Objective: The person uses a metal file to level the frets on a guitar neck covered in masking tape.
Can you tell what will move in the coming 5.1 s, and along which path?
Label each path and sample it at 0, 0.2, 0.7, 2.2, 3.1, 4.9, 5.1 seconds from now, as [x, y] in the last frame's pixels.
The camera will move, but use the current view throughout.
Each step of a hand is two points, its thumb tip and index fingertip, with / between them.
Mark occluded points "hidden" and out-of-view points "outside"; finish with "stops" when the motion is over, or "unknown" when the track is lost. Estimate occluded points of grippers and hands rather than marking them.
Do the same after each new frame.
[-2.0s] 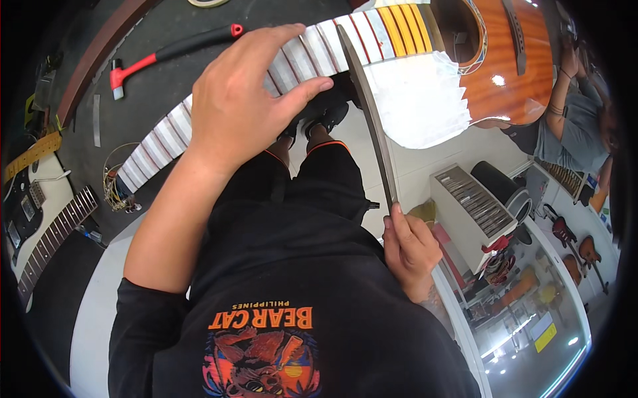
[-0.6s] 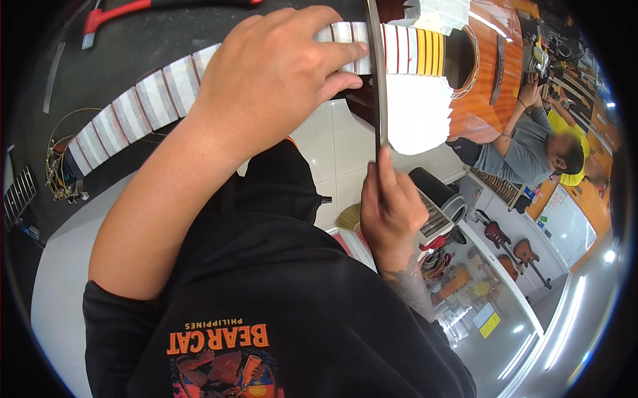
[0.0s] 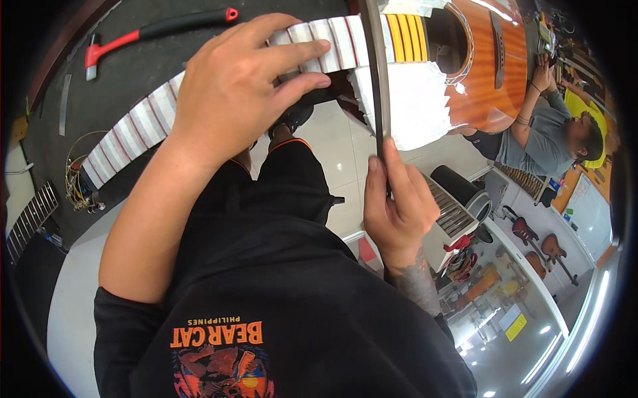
long metal file: [380, 70] [377, 91] [367, 128] [351, 76] [375, 112] [386, 121] [388, 124]
left hand: [316, 82]/[319, 48] [309, 79]/[315, 31] [312, 81]/[298, 15] [330, 73]/[322, 19] [346, 74]/[335, 18] [346, 67]/[321, 20] [339, 65]/[314, 24]
right hand: [374, 162]/[386, 134] [377, 191]/[391, 171] [374, 218]/[386, 198] [367, 174]/[375, 147] [378, 207]/[384, 188] [386, 211]/[391, 195] [387, 212]/[391, 197]

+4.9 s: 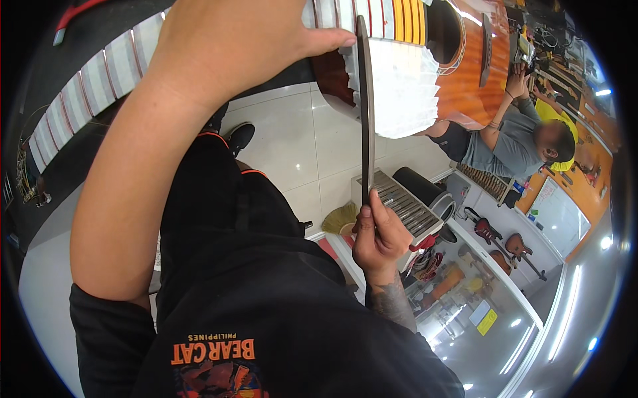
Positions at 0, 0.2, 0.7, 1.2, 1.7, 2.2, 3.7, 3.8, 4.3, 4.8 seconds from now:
long metal file: [367, 109] [369, 112] [368, 116] [371, 80] [372, 112] [369, 40] [353, 88] [348, 47] [344, 77] [340, 110]
left hand: [341, 35]/outside [333, 34]/outside [351, 38]/outside [338, 35]/outside [337, 34]/outside [341, 33]/outside [331, 40]/outside [324, 38]/outside [319, 39]/outside [317, 39]/outside
right hand: [363, 207]/[370, 189] [364, 209]/[370, 191] [365, 210]/[372, 193] [366, 186]/[373, 163] [362, 207]/[368, 186] [369, 138]/[378, 110] [358, 194]/[369, 169] [357, 160]/[367, 126] [354, 185]/[365, 157] [352, 208]/[364, 183]

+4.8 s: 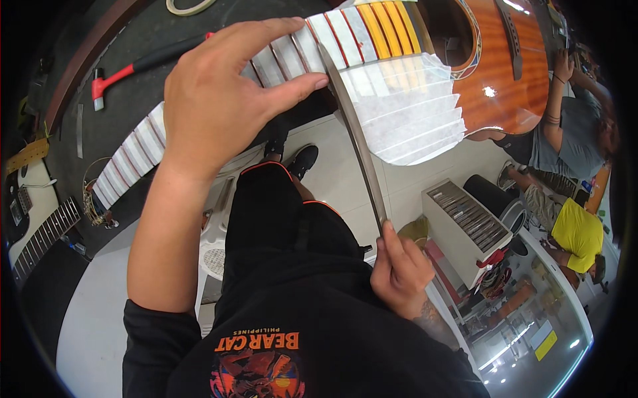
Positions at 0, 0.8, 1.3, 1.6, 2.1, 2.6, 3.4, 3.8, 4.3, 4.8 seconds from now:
long metal file: [359, 139] [369, 135] [363, 148] [340, 90] [353, 125] [354, 131] [325, 59] [324, 60] [347, 138] [349, 162]
left hand: [305, 81]/[292, 29] [314, 81]/[298, 24] [314, 78]/[298, 23] [302, 78]/[290, 26] [307, 81]/[294, 28] [307, 81]/[293, 27] [303, 78]/[289, 25] [304, 77]/[289, 24] [295, 86]/[275, 26] [293, 87]/[277, 26]
right hand: [382, 235]/[385, 213] [385, 238]/[394, 217] [380, 244]/[387, 225] [369, 199]/[376, 164] [376, 227]/[383, 202] [374, 229]/[382, 207] [357, 175]/[363, 134] [356, 173]/[362, 135] [381, 231]/[379, 207] [381, 254]/[381, 231]

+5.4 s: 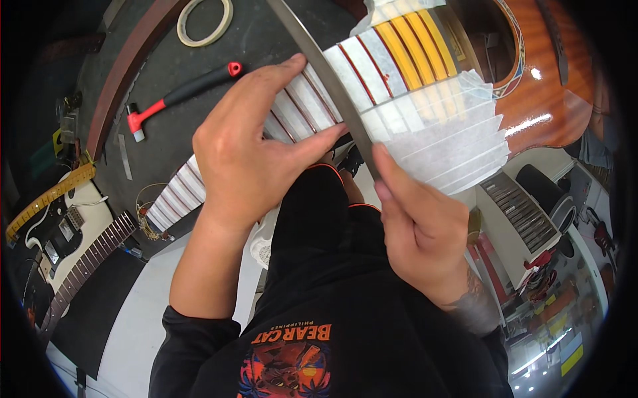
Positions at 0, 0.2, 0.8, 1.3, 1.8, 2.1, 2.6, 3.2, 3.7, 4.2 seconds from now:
long metal file: [334, 85] [365, 133] [342, 98] [402, 162] [408, 171] [388, 128] [401, 174] [396, 165] [373, 130] [349, 105]
left hand: [323, 124]/[297, 61] [322, 124]/[296, 61] [322, 121]/[293, 61] [331, 121]/[299, 62] [323, 141]/[286, 59] [309, 144]/[279, 81] [306, 139]/[277, 75] [306, 142]/[278, 75] [306, 140]/[275, 73] [302, 138]/[274, 70]
right hand: [382, 199]/[377, 153] [406, 238]/[404, 212] [397, 209]/[391, 172] [423, 265]/[423, 244] [421, 263]/[422, 242] [410, 245]/[410, 217] [413, 263]/[416, 242] [409, 257]/[413, 235] [405, 243]/[406, 216] [394, 212]/[392, 172]

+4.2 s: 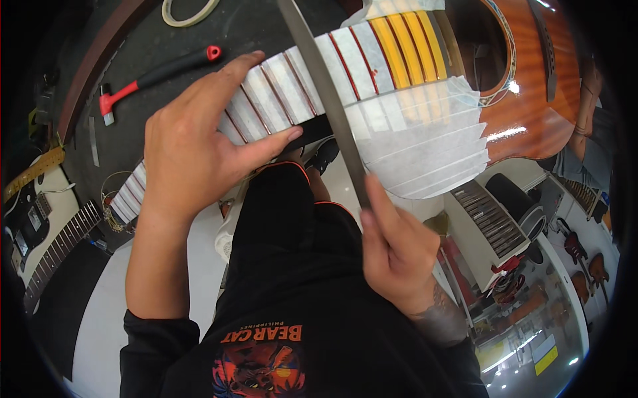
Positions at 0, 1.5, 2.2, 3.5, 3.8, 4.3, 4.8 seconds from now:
long metal file: [331, 99] [306, 70] [334, 78] [360, 168] [315, 67] [357, 139] [370, 173]
right hand: [368, 213]/[370, 172] [349, 186]/[343, 132] [368, 177]/[363, 119] [384, 273]/[387, 255] [352, 178]/[348, 127] [377, 253]/[380, 229] [382, 264]/[385, 246]

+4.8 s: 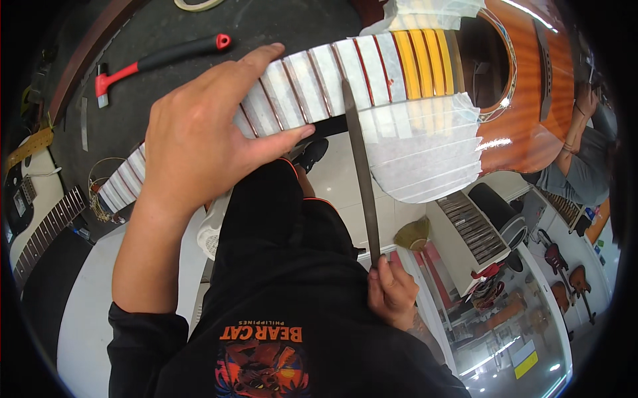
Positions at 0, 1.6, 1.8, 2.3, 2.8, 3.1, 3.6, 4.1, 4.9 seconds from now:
long metal file: [364, 174] [397, 134] [388, 161] [386, 170] [363, 174] [356, 154] [347, 130] [337, 120] [393, 158]
left hand: [288, 128]/[278, 50] [297, 123]/[281, 50] [298, 116]/[278, 37] [338, 103]/[318, 36] [330, 115]/[314, 40] [323, 118]/[312, 41] [317, 119]/[308, 40] [317, 117]/[300, 39] [331, 114]/[313, 40]
right hand: [371, 263]/[376, 245] [384, 242]/[396, 214] [396, 258]/[407, 242] [394, 264]/[404, 250] [376, 270]/[380, 252] [369, 260]/[374, 240] [360, 235]/[366, 212] [360, 225]/[364, 198] [395, 260]/[407, 244]

